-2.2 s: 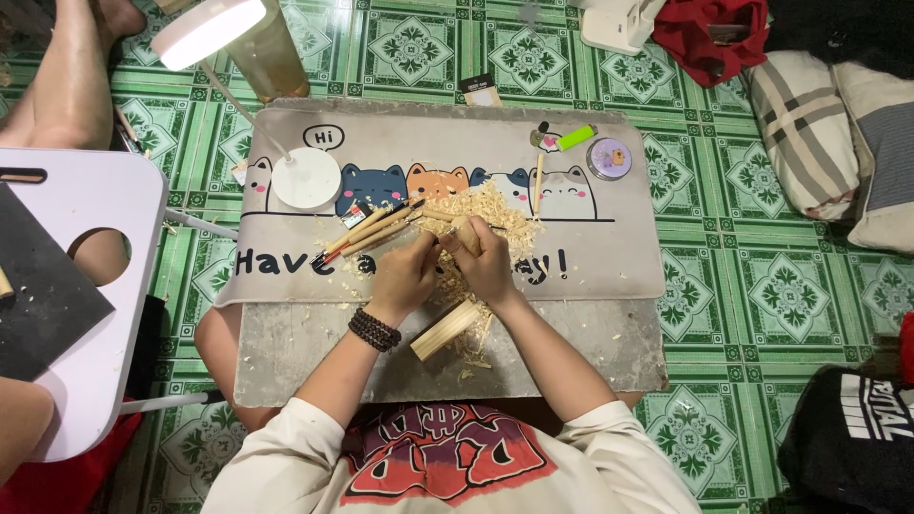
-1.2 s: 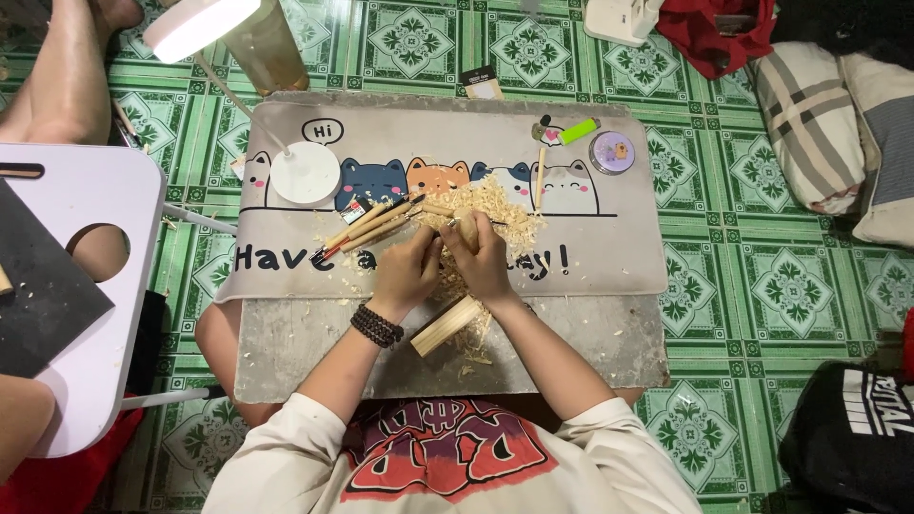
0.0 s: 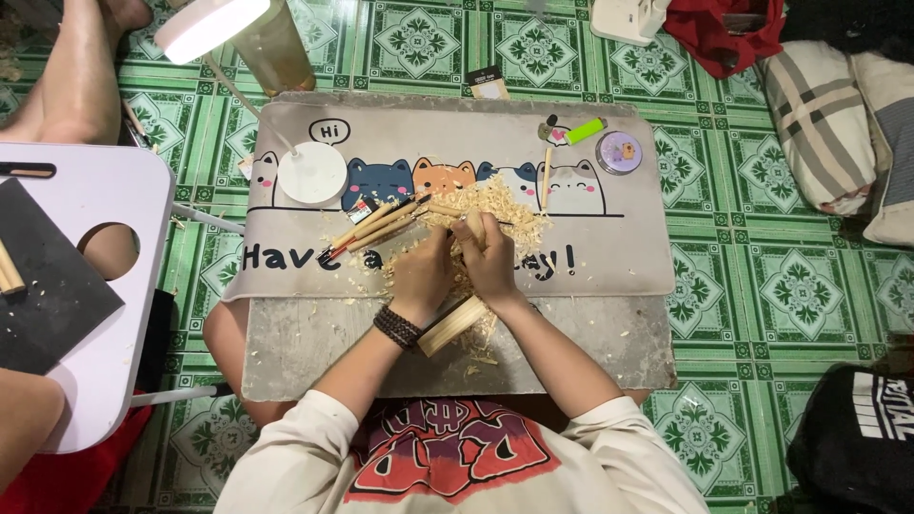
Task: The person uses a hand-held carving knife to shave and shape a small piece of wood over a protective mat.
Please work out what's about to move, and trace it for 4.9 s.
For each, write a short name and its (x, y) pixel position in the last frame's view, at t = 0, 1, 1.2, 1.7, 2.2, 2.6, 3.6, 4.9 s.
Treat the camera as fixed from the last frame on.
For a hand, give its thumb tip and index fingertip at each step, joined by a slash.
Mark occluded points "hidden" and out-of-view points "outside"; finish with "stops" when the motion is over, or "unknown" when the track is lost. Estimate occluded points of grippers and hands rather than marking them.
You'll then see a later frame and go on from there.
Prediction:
small carving knife: (448, 236) (434, 212) (436, 213) (440, 220) (447, 235) stops
left hand: (448, 238)/(443, 248) (431, 234)/(436, 196) (433, 229)/(436, 190) (439, 233)/(443, 208) (451, 242)/(448, 246) (450, 249)/(441, 253) (451, 247)/(440, 262) (451, 244)/(443, 250)
right hand: (456, 220)/(468, 240) (468, 215)/(475, 199) (469, 215)/(474, 200) (468, 217)/(477, 197) (457, 230)/(469, 202) (455, 227)/(463, 205) (454, 227)/(465, 214) (451, 222)/(460, 231)

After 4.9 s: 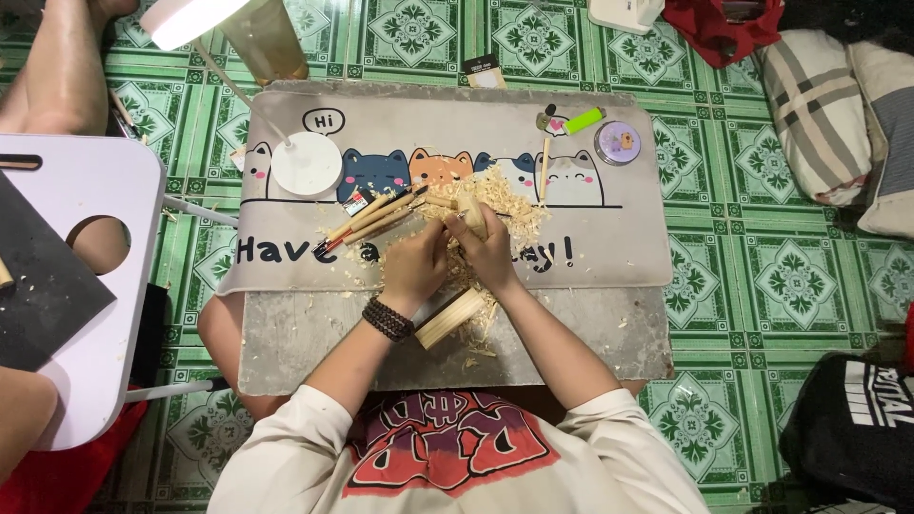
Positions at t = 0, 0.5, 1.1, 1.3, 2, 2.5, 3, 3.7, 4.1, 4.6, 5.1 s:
left hand: (445, 237)/(438, 243) (443, 239)/(436, 247) (445, 235)/(441, 240) (446, 234)/(439, 243) (447, 232)/(443, 243) (451, 236)/(449, 240) (443, 230)/(448, 224) (443, 238)/(437, 241) (445, 240)/(441, 235) (445, 234)/(439, 243) (442, 240)/(436, 246)
right hand: (445, 214)/(455, 223) (446, 215)/(457, 217) (447, 211)/(459, 227) (446, 211)/(459, 226) (448, 214)/(458, 225) (486, 189)/(470, 203) (501, 186)/(471, 186) (447, 227)/(468, 181) (451, 216)/(461, 198) (451, 213)/(458, 209) (450, 214)/(459, 208)

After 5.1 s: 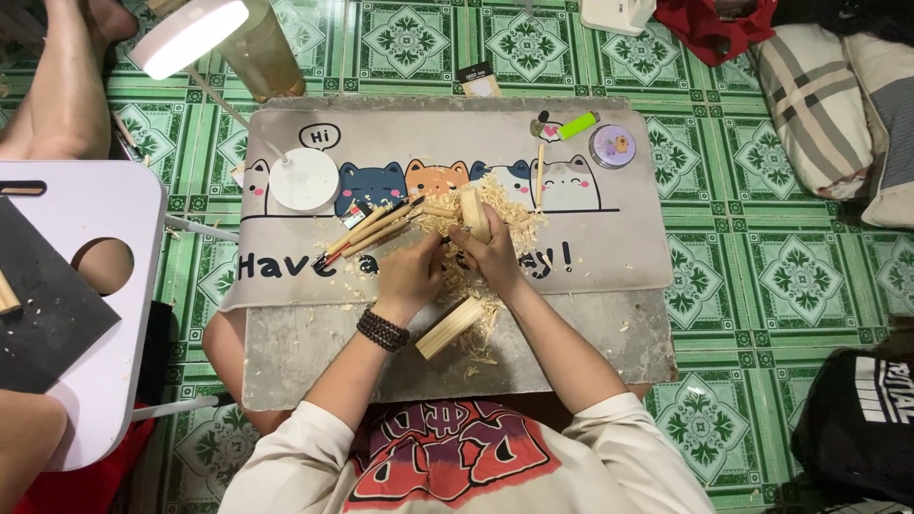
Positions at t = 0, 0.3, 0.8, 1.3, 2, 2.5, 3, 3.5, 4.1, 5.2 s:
right hand: (448, 223)/(457, 217) (450, 218)/(456, 225) (448, 223)/(461, 204) (450, 226)/(460, 207) (448, 225)/(457, 214) (451, 223)/(457, 226) (452, 219)/(460, 235) (445, 227)/(456, 221) (447, 221)/(457, 232) (449, 229)/(457, 201)

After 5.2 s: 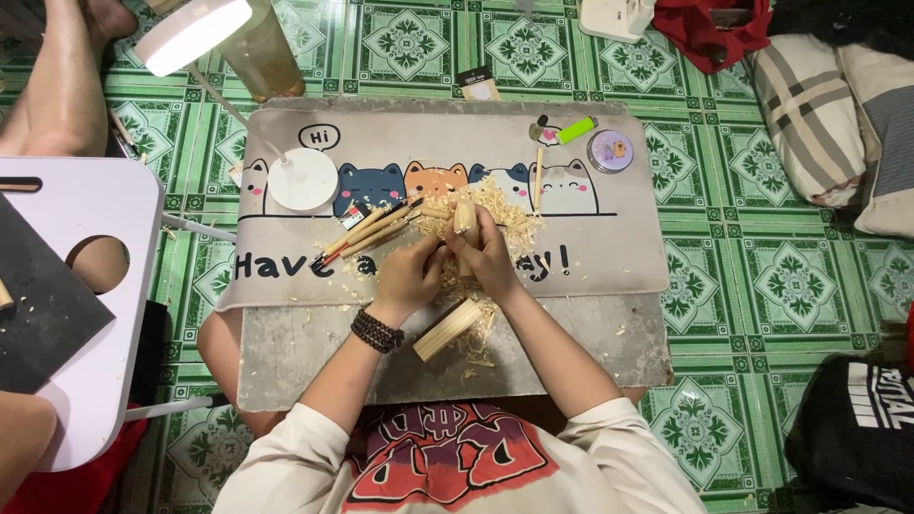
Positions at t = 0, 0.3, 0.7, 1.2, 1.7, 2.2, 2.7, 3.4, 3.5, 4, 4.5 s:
small carving knife: (441, 243) (440, 243) (439, 242) (442, 242) (442, 245) (442, 244) (442, 243) (437, 243) (439, 241) (427, 229) (436, 229)
left hand: (443, 248)/(434, 264) (443, 252)/(432, 265) (441, 253)/(432, 259) (443, 251)/(431, 262) (440, 253)/(428, 267) (439, 251)/(430, 264) (443, 251)/(433, 261) (440, 252)/(433, 259) (441, 250)/(434, 258) (431, 238)/(426, 244) (435, 239)/(432, 243)
right hand: (446, 231)/(454, 203) (444, 235)/(456, 208) (447, 235)/(459, 219) (448, 235)/(456, 222) (446, 235)/(455, 222) (447, 234)/(453, 222) (451, 229)/(458, 223) (445, 231)/(454, 223) (444, 228)/(462, 216) (462, 223)/(466, 221) (460, 220)/(453, 216)

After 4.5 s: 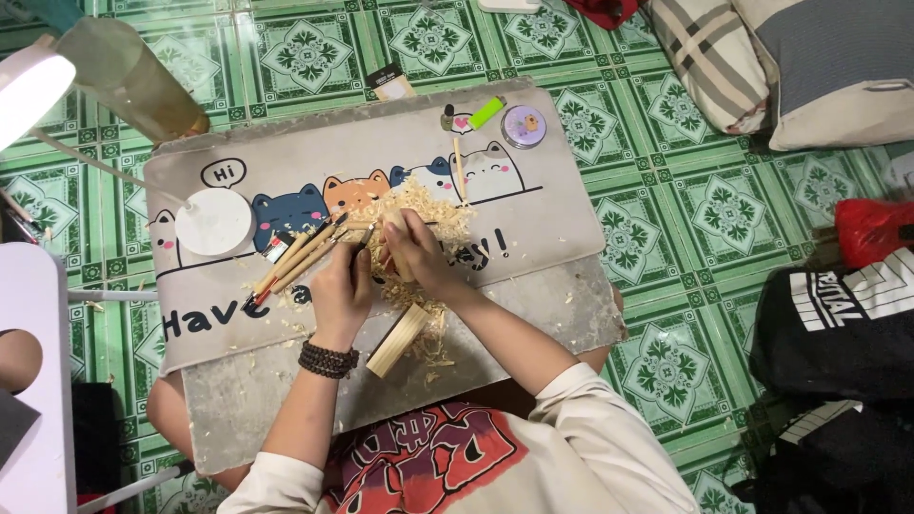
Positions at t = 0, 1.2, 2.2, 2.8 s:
left hand: (364, 251)/(363, 255) (376, 261)/(368, 265) (369, 252)/(364, 263) (375, 261)/(366, 277)
right hand: (388, 225)/(382, 223) (381, 240)/(389, 220) (379, 232)/(389, 213) (378, 242)/(381, 224)

